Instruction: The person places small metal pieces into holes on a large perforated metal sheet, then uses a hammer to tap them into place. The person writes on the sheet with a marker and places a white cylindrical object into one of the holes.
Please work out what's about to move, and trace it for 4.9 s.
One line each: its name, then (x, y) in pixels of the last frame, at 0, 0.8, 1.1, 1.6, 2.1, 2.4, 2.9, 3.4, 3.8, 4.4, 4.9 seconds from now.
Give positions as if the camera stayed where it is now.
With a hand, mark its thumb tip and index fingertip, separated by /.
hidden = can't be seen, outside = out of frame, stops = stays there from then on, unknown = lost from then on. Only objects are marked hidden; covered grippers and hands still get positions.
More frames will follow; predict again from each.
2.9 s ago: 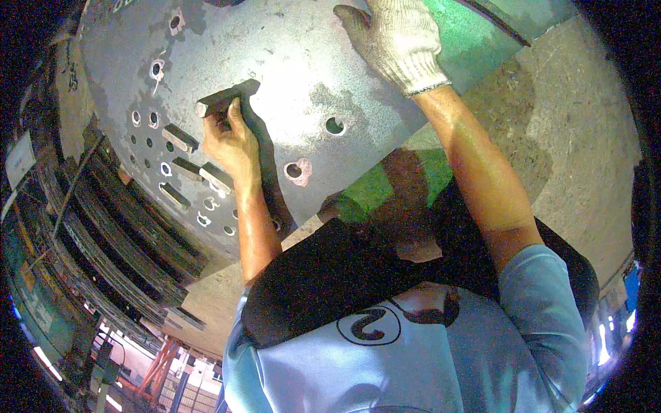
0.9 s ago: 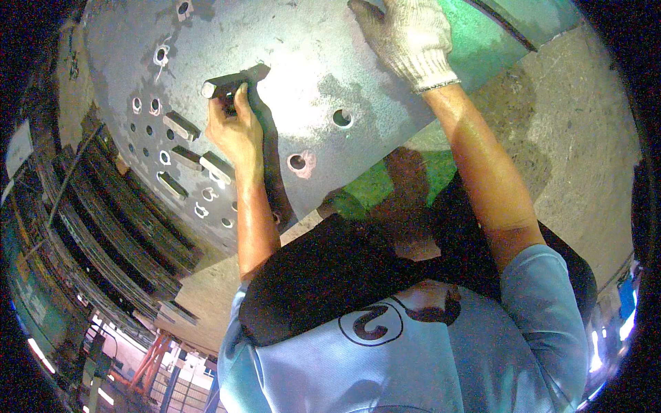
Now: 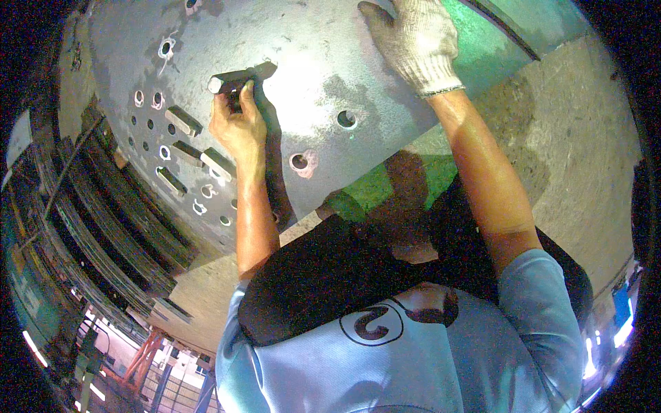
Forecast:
hexagonal steel stamp punch: (230, 81) (231, 80) (231, 80) (234, 78) (234, 78) (233, 81) (236, 78) (225, 133) (237, 154) (258, 161) (250, 157)
left hand: (247, 85)/(237, 82) (248, 84)/(239, 83) (247, 84)/(239, 82) (248, 83)/(239, 80) (247, 83)/(239, 81) (248, 84)/(238, 83) (251, 82)/(242, 87) (240, 134)/(232, 134) (249, 150)/(236, 145) (266, 152)/(248, 140) (255, 151)/(239, 138)
right hand: (372, 7)/outside (374, 8)/outside (375, 9)/outside (375, 8)/outside (376, 7)/outside (374, 8)/outside (371, 4)/outside (353, 12)/outside (261, 62)/(260, 7) (309, 5)/outside (310, 15)/outside

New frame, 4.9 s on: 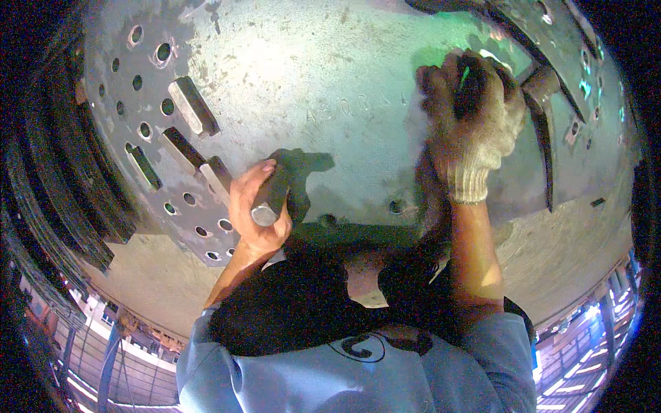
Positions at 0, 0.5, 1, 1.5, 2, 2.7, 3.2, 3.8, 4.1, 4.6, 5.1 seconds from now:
hexagonal steel stamp punch: (272, 195) (262, 194) (358, 243) (409, 84) (393, 91) (400, 65) (388, 64) (374, 64) (367, 71) stops
left hand: (278, 187)/(266, 168) (276, 207)/(268, 194) (340, 266)/(329, 243) (348, 373)/(344, 359) outside/(204, 396) (220, 358)/(210, 340) (235, 362)/(222, 341) (241, 362)/(229, 341) stops
right hand: (431, 77)/(471, 57) (430, 103)/(457, 62) (354, 265)/(345, 233) (381, 115)/(374, 91) (374, 122)/(370, 91) (390, 86)/(384, 78) (388, 84)/(374, 55) (375, 85)/(361, 60) (366, 94)/(353, 67) stops

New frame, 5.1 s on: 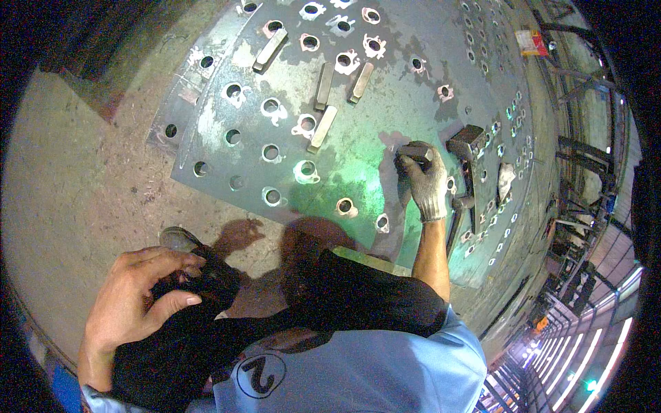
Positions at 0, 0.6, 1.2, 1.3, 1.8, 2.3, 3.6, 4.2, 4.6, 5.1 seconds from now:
left hand: (198, 306)/(193, 266) (197, 306)/(192, 266) (197, 305)/(191, 266) (197, 305)/(191, 266) (196, 304)/(192, 266) (196, 305)/(192, 265) (200, 300)/(197, 258) (360, 167)/(370, 149) (372, 158)/(382, 127) (386, 163)/(399, 138)
right hand: (406, 159)/(410, 147) (405, 160)/(410, 147) (403, 160)/(410, 146) (403, 160)/(410, 146) (401, 160)/(410, 146) (402, 160)/(409, 146) (410, 168)/(421, 152) (484, 174)/(492, 169) (439, 187)/(464, 185) (433, 195)/(460, 198)

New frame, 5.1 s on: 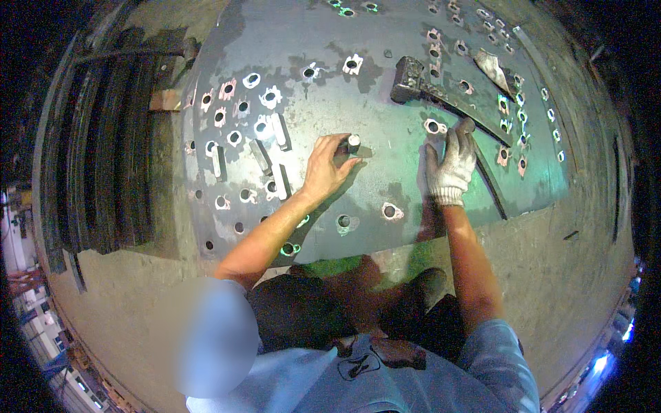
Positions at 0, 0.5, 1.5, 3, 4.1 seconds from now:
large square-headed hammer: (415, 85) (415, 85) (415, 85) (415, 78) (537, 100)
left hand: (356, 161)/(347, 135) (352, 155)/(347, 139) (356, 155)/(347, 132) (359, 152)/(353, 137) (366, 152)/(361, 136)
right hand: (430, 148)/(451, 129) (431, 146)/(451, 129) (430, 145)/(451, 128) (432, 92)/(440, 79) (490, 66)/(479, 54)

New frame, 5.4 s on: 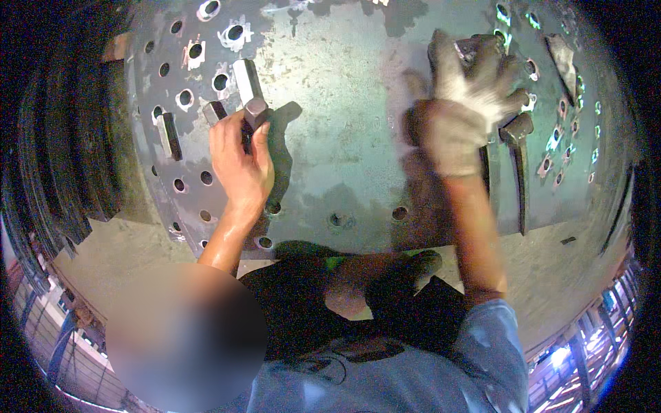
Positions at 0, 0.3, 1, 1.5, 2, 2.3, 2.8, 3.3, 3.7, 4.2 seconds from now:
hexagonal steel stamp punch: (255, 115) (255, 121) (263, 126) (263, 92) (261, 86) (256, 103) (262, 113) (265, 108) (237, 95) (204, 153)
left hand: (264, 125)/(247, 113) (261, 131)/(242, 116) (263, 135)/(249, 119) (270, 109)/(253, 98) (267, 103)/(252, 92) (257, 116)/(246, 106) (256, 127)/(245, 109) (261, 123)/(249, 107) (242, 114)/(224, 105) (205, 163)/(190, 157)
right hand: (411, 79)/(439, 39) (441, 49)/(457, 9) (455, 40)/(474, 7) (475, 57)/(496, 10) (473, 48)/(484, 10) (470, 51)/(483, 17) (475, 59)/(488, 19) (475, 59)/(491, 21) (478, 47)/(500, 19) (469, 32)/(496, 7)

